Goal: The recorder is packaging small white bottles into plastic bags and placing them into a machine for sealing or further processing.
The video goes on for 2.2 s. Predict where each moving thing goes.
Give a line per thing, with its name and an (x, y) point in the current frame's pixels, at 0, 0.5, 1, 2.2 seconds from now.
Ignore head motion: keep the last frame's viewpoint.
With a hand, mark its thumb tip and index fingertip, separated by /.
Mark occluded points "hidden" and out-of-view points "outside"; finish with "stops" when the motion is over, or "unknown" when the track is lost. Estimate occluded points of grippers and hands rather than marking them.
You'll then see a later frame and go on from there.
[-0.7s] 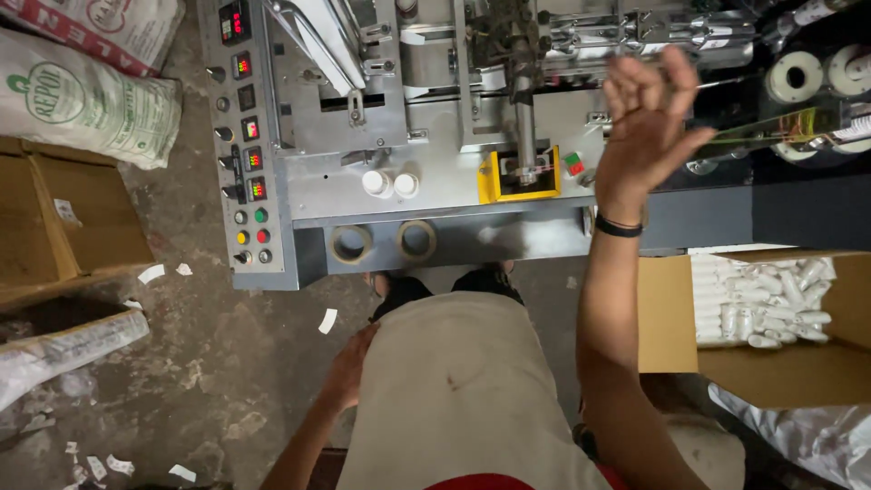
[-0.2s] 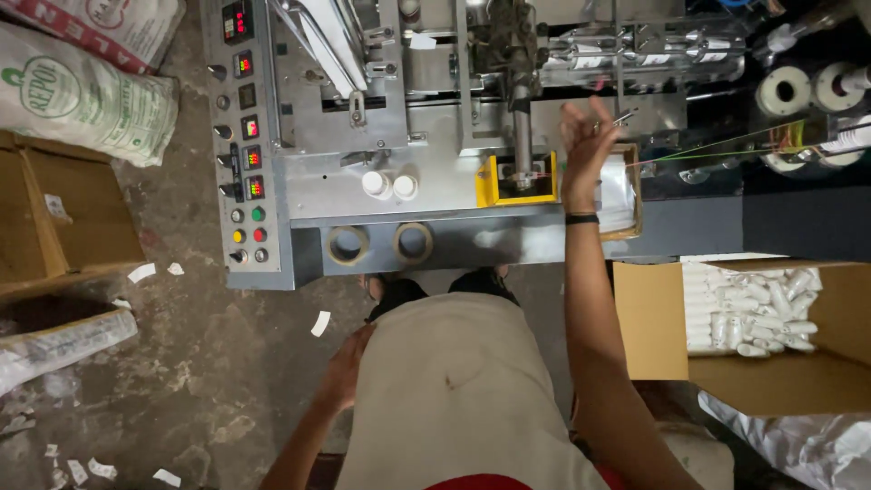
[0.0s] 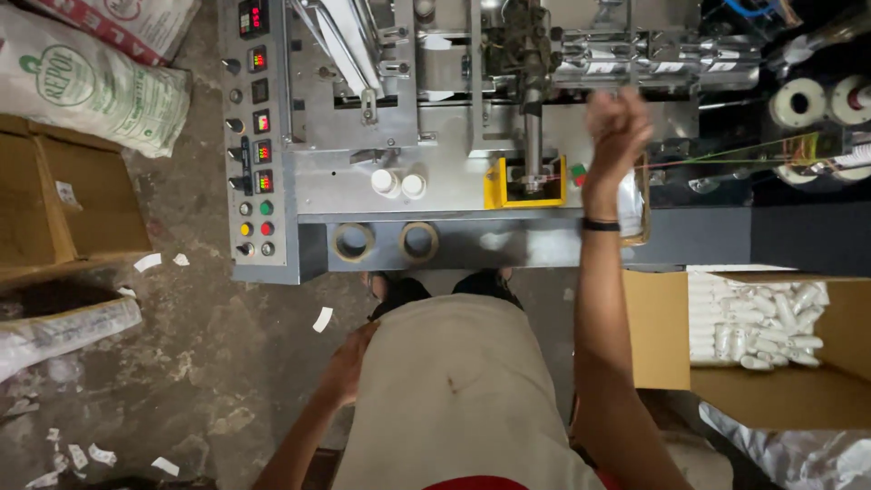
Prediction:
left hand: (381, 368)/(378, 324) (385, 369)/(372, 321) (384, 356)/(378, 322) (372, 338)/(375, 312)
right hand: (649, 128)/(622, 90) (611, 140)/(589, 109) (619, 152)/(601, 127) (617, 140)/(590, 135)

